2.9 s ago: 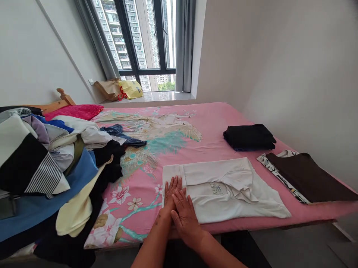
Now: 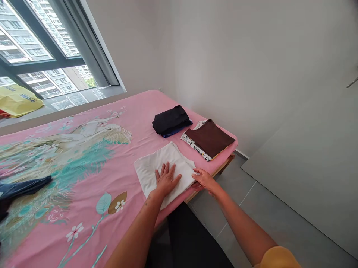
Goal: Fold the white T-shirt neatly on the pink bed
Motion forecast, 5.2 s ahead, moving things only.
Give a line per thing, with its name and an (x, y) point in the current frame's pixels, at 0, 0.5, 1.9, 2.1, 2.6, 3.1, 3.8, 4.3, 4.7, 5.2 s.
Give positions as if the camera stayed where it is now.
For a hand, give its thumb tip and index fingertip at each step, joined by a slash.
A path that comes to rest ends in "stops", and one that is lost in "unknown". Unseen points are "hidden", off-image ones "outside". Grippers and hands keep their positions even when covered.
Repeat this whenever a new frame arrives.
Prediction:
white T-shirt: (166, 173) (166, 177) (165, 177) (165, 177) (165, 181) (165, 181) (166, 181) (166, 180) (164, 181) (168, 181)
left hand: (181, 176)/(175, 166) (157, 212)/(161, 198) (162, 187)/(164, 176) (166, 188)/(164, 176) (156, 178)/(154, 167) (139, 164)/(139, 165) (137, 165)/(137, 169) (137, 166)/(137, 168) (134, 166)/(135, 162) (147, 165)/(140, 162)
right hand: (192, 175)/(192, 171) (196, 185)/(193, 172) (171, 182)/(169, 172) (176, 178)/(179, 166) (166, 160)/(168, 151) (166, 159)/(166, 151) (172, 147)/(172, 147) (170, 147)/(172, 150) (170, 148)/(169, 147) (164, 155)/(166, 147)

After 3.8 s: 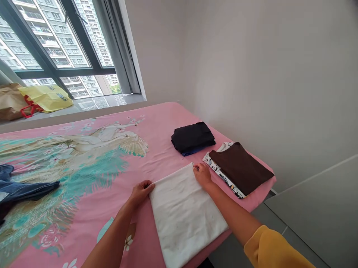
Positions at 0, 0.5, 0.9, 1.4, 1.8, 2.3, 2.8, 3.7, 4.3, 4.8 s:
white T-shirt: (186, 213) (187, 212) (186, 214) (190, 214) (188, 210) (190, 209) (188, 207) (187, 213) (188, 218) (184, 222)
left hand: (155, 184)/(153, 188) (154, 185)/(153, 188) (152, 186)/(153, 179) (166, 187)/(157, 179) (183, 232)/(176, 203) outside/(175, 226) (174, 264)/(179, 238) (174, 247)/(171, 221) outside/(161, 252) (158, 254)/(158, 254)
right hand: (195, 168)/(194, 167) (192, 167)/(194, 170) (195, 170)/(193, 168) (187, 177)/(188, 167) (195, 184)/(196, 171) (207, 206)/(205, 188) (205, 218)/(202, 200) (198, 217)/(193, 199) (158, 197)/(148, 188) (162, 184)/(157, 185)

